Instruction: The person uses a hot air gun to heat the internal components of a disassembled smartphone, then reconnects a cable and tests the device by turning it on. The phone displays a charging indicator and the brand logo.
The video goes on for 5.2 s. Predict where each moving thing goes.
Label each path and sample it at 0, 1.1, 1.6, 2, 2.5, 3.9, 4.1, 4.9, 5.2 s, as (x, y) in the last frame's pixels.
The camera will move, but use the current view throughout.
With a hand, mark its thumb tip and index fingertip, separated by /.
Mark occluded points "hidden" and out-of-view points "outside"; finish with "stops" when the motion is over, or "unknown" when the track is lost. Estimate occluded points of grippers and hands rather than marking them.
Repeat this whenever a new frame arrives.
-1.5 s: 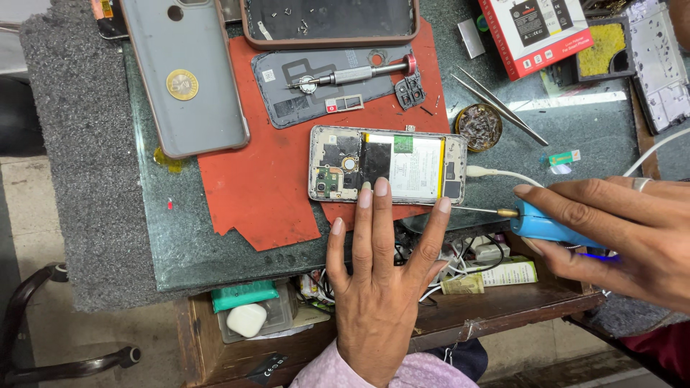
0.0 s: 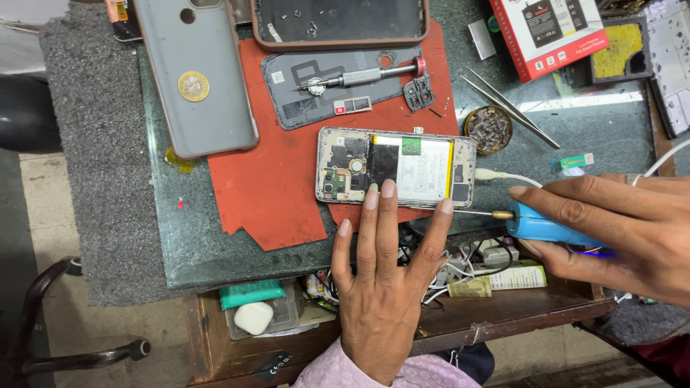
blue rotary tool with thin metal tip: (541, 224) (522, 232) (495, 235) (497, 233) (502, 232) (513, 234) (509, 235) (504, 232) (511, 233)
left hand: (443, 257)/(448, 207) (438, 260)/(429, 210) (426, 262)/(410, 205) (425, 260)/(411, 207) (385, 252)/(414, 205) (377, 252)/(417, 206) stops
right hand: (541, 249)/(521, 191) (523, 253)/(502, 194) (497, 252)/(480, 196) (495, 248)/(479, 193) (497, 248)/(484, 192) (513, 259)/(496, 193) (508, 254)/(493, 194) (506, 254)/(489, 191) (515, 258)/(496, 195)

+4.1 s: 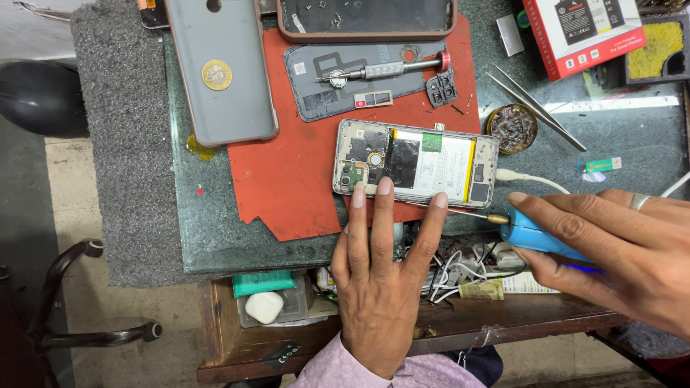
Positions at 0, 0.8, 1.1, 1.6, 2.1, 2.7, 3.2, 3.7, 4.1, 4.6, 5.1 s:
blue rotary tool with thin metal tip: (535, 235) (530, 232) (537, 232) (527, 233) (538, 236) (543, 238) (547, 237) (549, 236) (575, 239) (583, 239) (606, 254)
left hand: (397, 246)/(442, 201) (395, 246)/(437, 201) (392, 247)/(438, 200) (391, 246)/(438, 200) (426, 250)/(455, 202) unknown
right hand: (532, 254)/(521, 192) (530, 254)/(516, 189) (539, 258)/(524, 193) (527, 257)/(509, 192) (535, 252)/(524, 193) (542, 260)/(529, 197) (541, 256)/(533, 198) (543, 254)/(539, 196) (567, 258)/(559, 201) (583, 263)/(573, 198) (595, 275)/(600, 211)

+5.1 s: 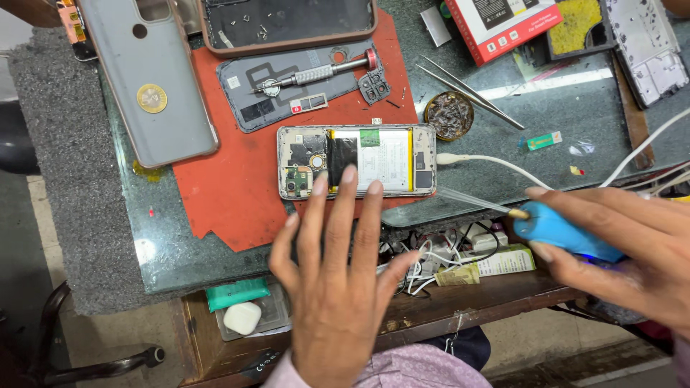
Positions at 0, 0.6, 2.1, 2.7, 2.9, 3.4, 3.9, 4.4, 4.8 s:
blue rotary tool with thin metal tip: (550, 228) (462, 300) (487, 274) (483, 275) (477, 281) (457, 294) (454, 296) (446, 300) (511, 265)
opened smartphone with exposed battery: (357, 162) (363, 168) (348, 172) (349, 172) (348, 170) (353, 171) (353, 171) (356, 170) (353, 176)
left hand: (422, 261)/(376, 185) (399, 200)/(382, 125) (390, 199)/(453, 158) (388, 206)/(445, 162) (383, 209)/(448, 170) (389, 210)/(444, 178) (382, 210)/(443, 181) (389, 212)/(440, 187) (371, 209)/(379, 143)
right hand: (544, 250)/(538, 188) (477, 270)/(443, 261) (483, 249)/(475, 239) (483, 252)/(476, 244) (478, 254)/(471, 244) (456, 275)/(451, 259) (449, 279)/(445, 263) (445, 285)/(441, 261) (492, 283)/(504, 229)

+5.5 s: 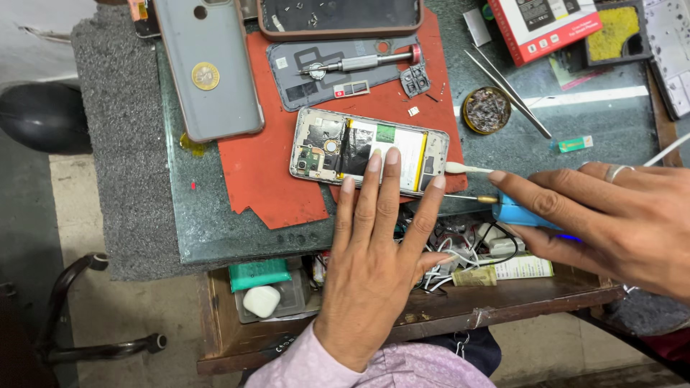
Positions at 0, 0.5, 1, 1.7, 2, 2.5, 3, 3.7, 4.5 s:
blue rotary tool with thin metal tip: (525, 214) (522, 219) (520, 221) (529, 224) (539, 229) (575, 235) (540, 231) (540, 235) (539, 239)
left hand: (454, 266)/(440, 180) (449, 260)/(446, 184) (447, 254)/(443, 183) (448, 250)/(446, 183) (436, 238)/(446, 184) (399, 229)/(453, 185) (416, 230)/(452, 189) (413, 230)/(444, 194) (413, 230)/(442, 191)
right hand: (528, 232)/(490, 173) (527, 238)/(499, 181) (518, 235)/(500, 179) (527, 239)/(501, 180) (539, 241)/(515, 183) (573, 262)/(541, 197) (539, 247)/(516, 186) (541, 251)/(523, 195) (537, 253)/(519, 197)

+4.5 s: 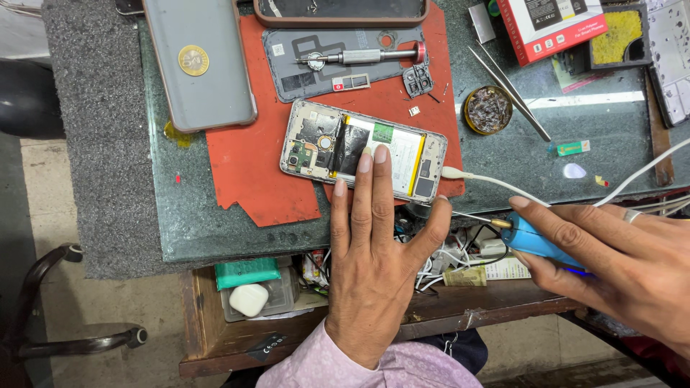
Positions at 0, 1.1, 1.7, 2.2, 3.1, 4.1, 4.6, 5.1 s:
blue rotary tool with thin metal tip: (536, 240) (532, 242) (528, 241) (500, 239) (539, 257) (524, 256) (453, 303) (382, 339)
left hand: (411, 229)/(443, 190) (410, 227)/(442, 191) (406, 226)/(445, 189) (410, 227)/(452, 190) (411, 227)/(445, 195) (413, 227)/(444, 200) (378, 272)/(383, 252) (313, 264)/(345, 247)
right hand: (533, 254)/(519, 198) (527, 261)/(517, 201) (518, 262)/(515, 203) (490, 255)/(495, 202) (526, 267)/(531, 214) (510, 268)/(510, 214) (453, 313)/(438, 265) (395, 324)/(368, 308)

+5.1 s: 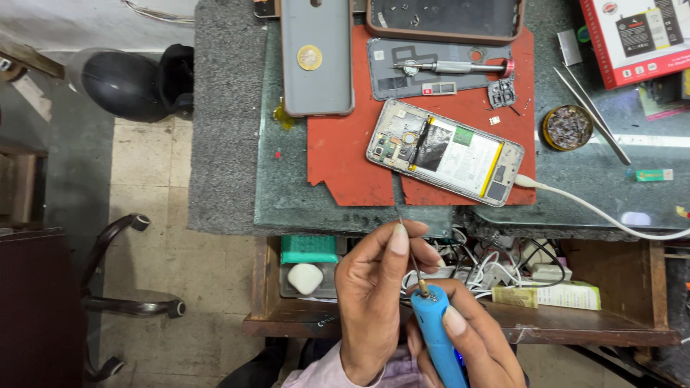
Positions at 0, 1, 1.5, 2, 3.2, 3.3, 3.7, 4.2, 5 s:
blue rotary tool with thin metal tip: (437, 327) (429, 328) (497, 277) (519, 216) (517, 210) (517, 211) (519, 212) stops
left hand: (397, 236)/(423, 229) (360, 240)/(388, 224) (264, 228)/(294, 219) (461, 241)/(426, 162) (461, 237)/(428, 165) unknown
right hand: (453, 313)/(423, 298) (441, 316)/(414, 298) (479, 298)/(486, 237) (514, 228)/(509, 171) (514, 227)/(505, 169) (512, 226)/(503, 167) (514, 226)/(506, 170) (517, 229)/(508, 171) (518, 231)/(509, 173)

